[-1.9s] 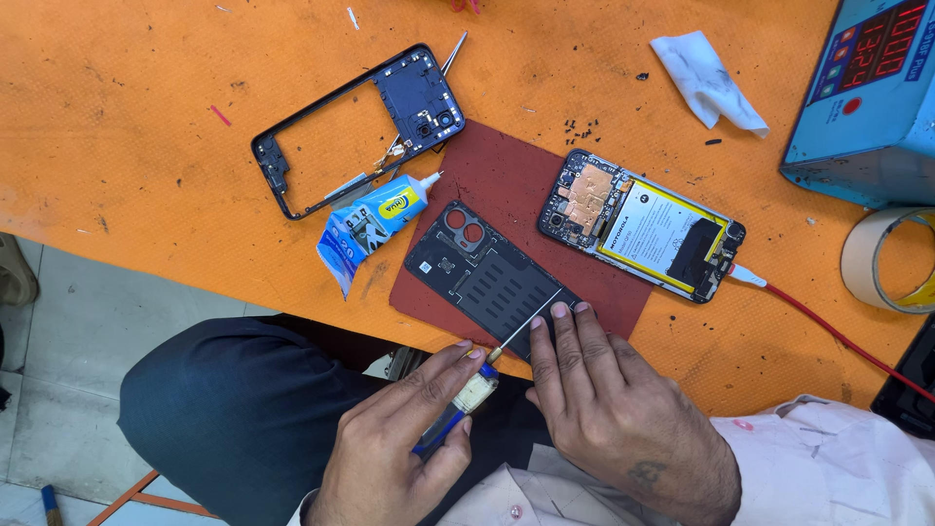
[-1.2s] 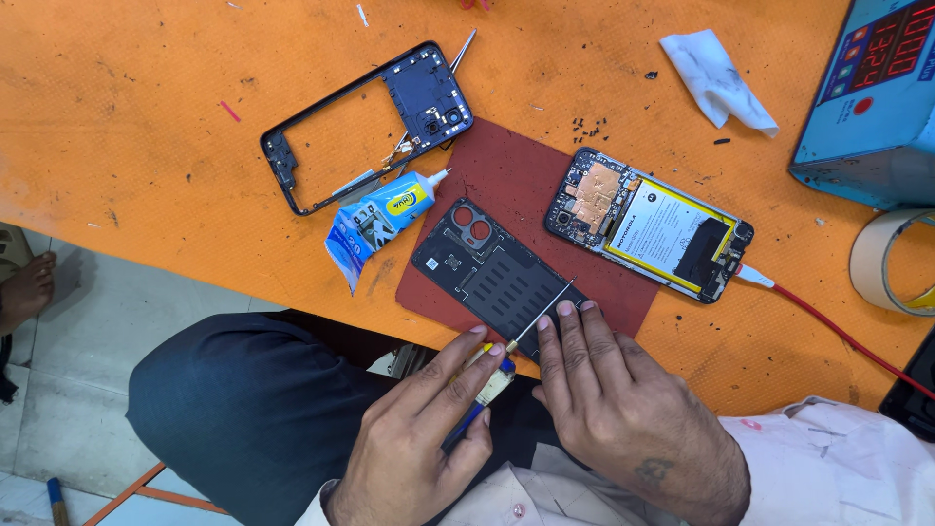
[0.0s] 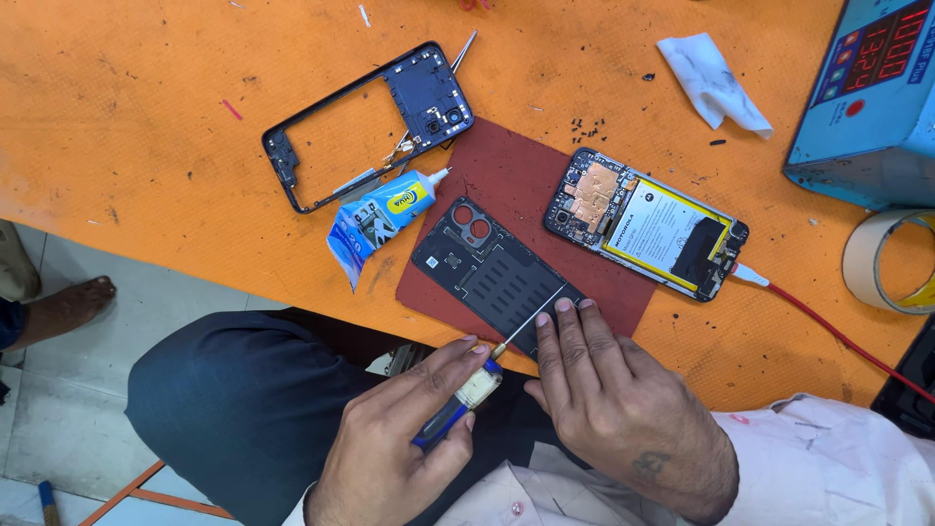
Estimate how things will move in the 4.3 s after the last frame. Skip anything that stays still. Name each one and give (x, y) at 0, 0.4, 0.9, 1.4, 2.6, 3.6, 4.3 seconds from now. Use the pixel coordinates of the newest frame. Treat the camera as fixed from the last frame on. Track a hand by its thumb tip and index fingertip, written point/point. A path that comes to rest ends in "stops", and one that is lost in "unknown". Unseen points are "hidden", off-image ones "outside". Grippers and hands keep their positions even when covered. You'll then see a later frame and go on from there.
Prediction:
black phone back cover: (503, 282) (501, 281) (505, 279) (505, 278) (499, 281) (502, 281) (524, 295)
left hand: (462, 423)/(478, 347) (465, 420)/(476, 345) (477, 416)/(490, 346) (485, 413)/(499, 345) (463, 421)/(475, 354) (478, 414)/(486, 350) (476, 433)/(469, 354)
right hand: (531, 385)/(555, 317) (530, 385)/(553, 317) (534, 386)/(549, 315) (532, 385)/(547, 315) (528, 378)/(554, 317) (527, 378)/(555, 321) (581, 347)/(591, 314)

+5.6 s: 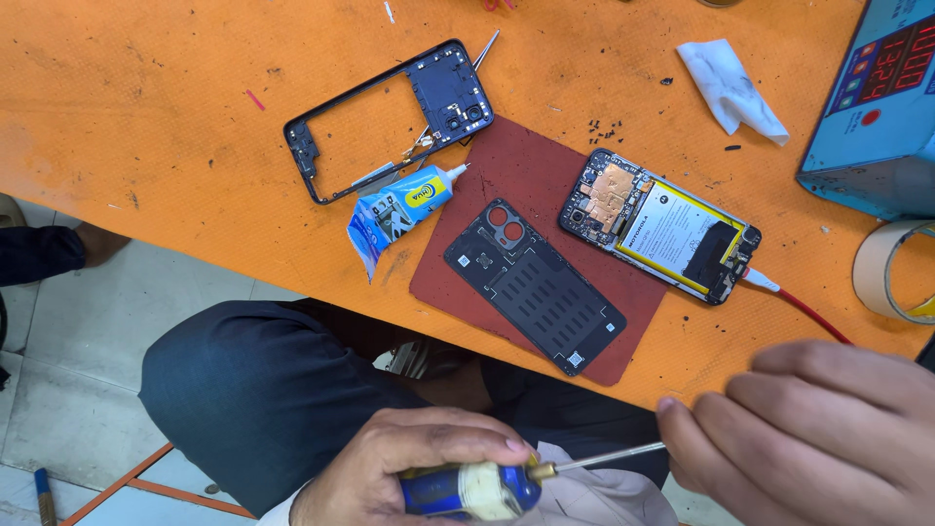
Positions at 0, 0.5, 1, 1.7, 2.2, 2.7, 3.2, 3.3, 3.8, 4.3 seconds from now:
blue and yellow screwdriver: (519, 482) (493, 450) (496, 371) (504, 374) (505, 373) (514, 370) (501, 374) (502, 374) (517, 366) (517, 368)
left hand: outside/(510, 446) (464, 516)/(496, 448) (472, 420)/(493, 341) (482, 422)/(504, 345) (479, 422)/(502, 346) (489, 421)/(507, 343) (475, 427)/(497, 349) (476, 423)/(498, 348) (490, 416)/(509, 347) (492, 423)/(514, 344)
right hand: (676, 429)/(669, 416) (790, 346)/(781, 301) (610, 400)/(588, 330) (620, 401)/(585, 332) (614, 403)/(587, 336) (600, 400)/(585, 333) (590, 400)/(583, 331) (612, 401)/(585, 334) (595, 397)/(585, 332) (584, 410)/(583, 336)

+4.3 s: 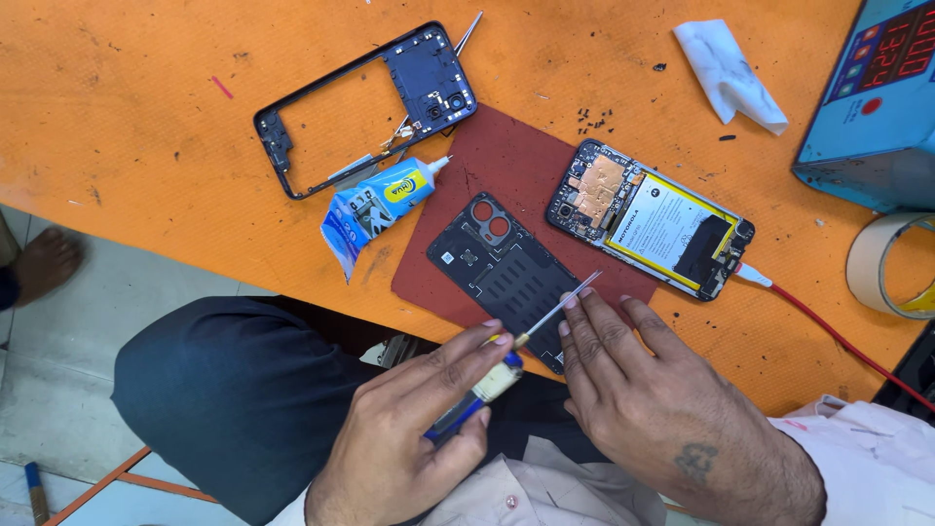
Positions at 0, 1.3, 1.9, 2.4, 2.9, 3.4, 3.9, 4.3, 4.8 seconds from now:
blue and yellow screwdriver: (507, 365) (501, 361) (496, 362) (466, 386) (477, 368) (484, 368) (495, 360) (496, 359) (463, 369)
left hand: (482, 422)/(504, 341) (478, 414)/(494, 337) (473, 416)/(489, 338) (428, 444)/(456, 364) (452, 424)/(476, 341) (462, 419)/(477, 343) (470, 416)/(487, 339) (473, 414)/(489, 336) (436, 420)/(446, 344)
right hand: (578, 405)/(578, 329) (577, 398)/(577, 324) (566, 400)/(576, 320) (564, 397)/(576, 317) (559, 401)/(572, 322) (558, 399)/(569, 321) (561, 401)/(571, 319) (557, 398)/(569, 317) (556, 394)/(571, 318)

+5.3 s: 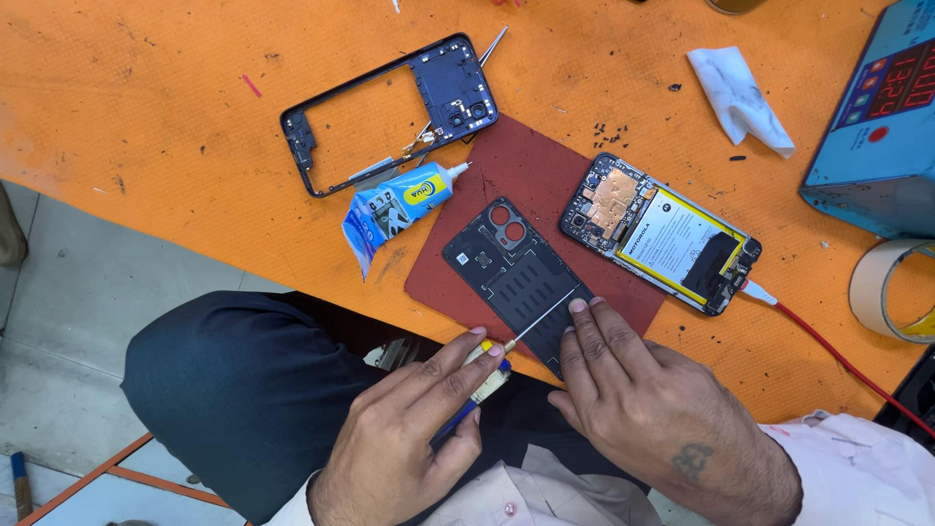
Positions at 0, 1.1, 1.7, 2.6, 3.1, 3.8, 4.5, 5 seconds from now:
blue and yellow screwdriver: (498, 370) (501, 373) (508, 369) (495, 368) (466, 377) (493, 366) (504, 364) (516, 353)
left hand: (472, 419)/(492, 352) (472, 423)/(493, 356) (480, 421)/(499, 352) (470, 421)/(493, 345) (434, 430)/(461, 355) (467, 414)/(491, 342) (477, 414)/(496, 343) (493, 406)/(510, 334)
right hand: (559, 400)/(574, 328) (555, 388)/(576, 317) (557, 387)/(569, 313) (550, 386)/(570, 315) (553, 383)/(570, 313) (553, 384)/(570, 311) (556, 382)/(571, 310) (551, 383)/(563, 309)

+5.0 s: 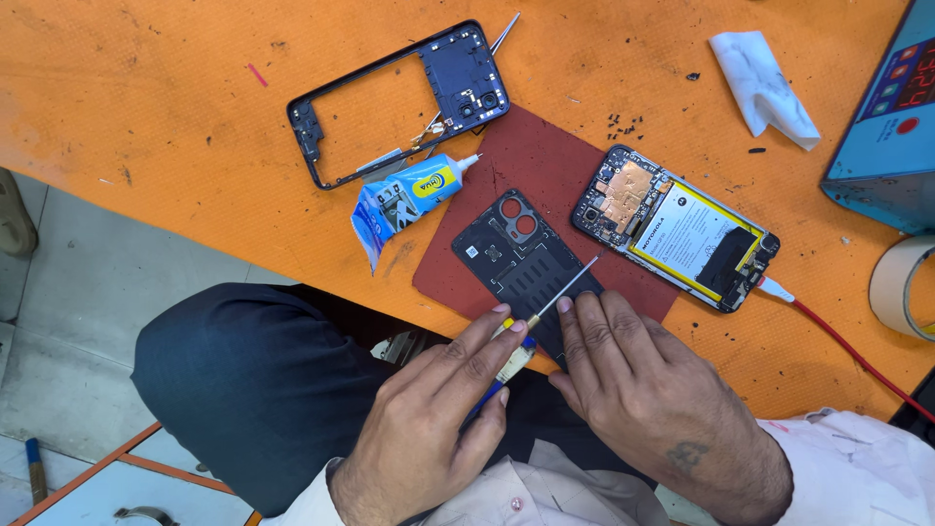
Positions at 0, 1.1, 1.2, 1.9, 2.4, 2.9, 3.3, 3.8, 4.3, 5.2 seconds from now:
blue and yellow screwdriver: (523, 348) (510, 360) (513, 366) (503, 379) (494, 376) (497, 386) (496, 399) (489, 400) (479, 395) (484, 394)
black phone back cover: (536, 282) (536, 281) (541, 288) (536, 298) (524, 285) (528, 283) (530, 283) (528, 287) (503, 299) (518, 305)
left hand: (499, 401)/(516, 328) (484, 411)/(501, 341) (488, 408)/(504, 342) (467, 433)/(492, 361) (471, 409)/(485, 354) (470, 428)/(491, 368) (470, 448)/(491, 383) (461, 446)/(487, 382) (462, 451)/(476, 377) (455, 446)/(475, 370)
right hand: (559, 379)/(572, 304) (564, 379)/(574, 303) (567, 378)/(578, 301) (554, 382)/(566, 313) (544, 367)/(559, 299) (543, 372)/(560, 300) (546, 368)/(558, 297) (546, 375)/(560, 301) (539, 405)/(543, 321) (541, 410)/(555, 328)

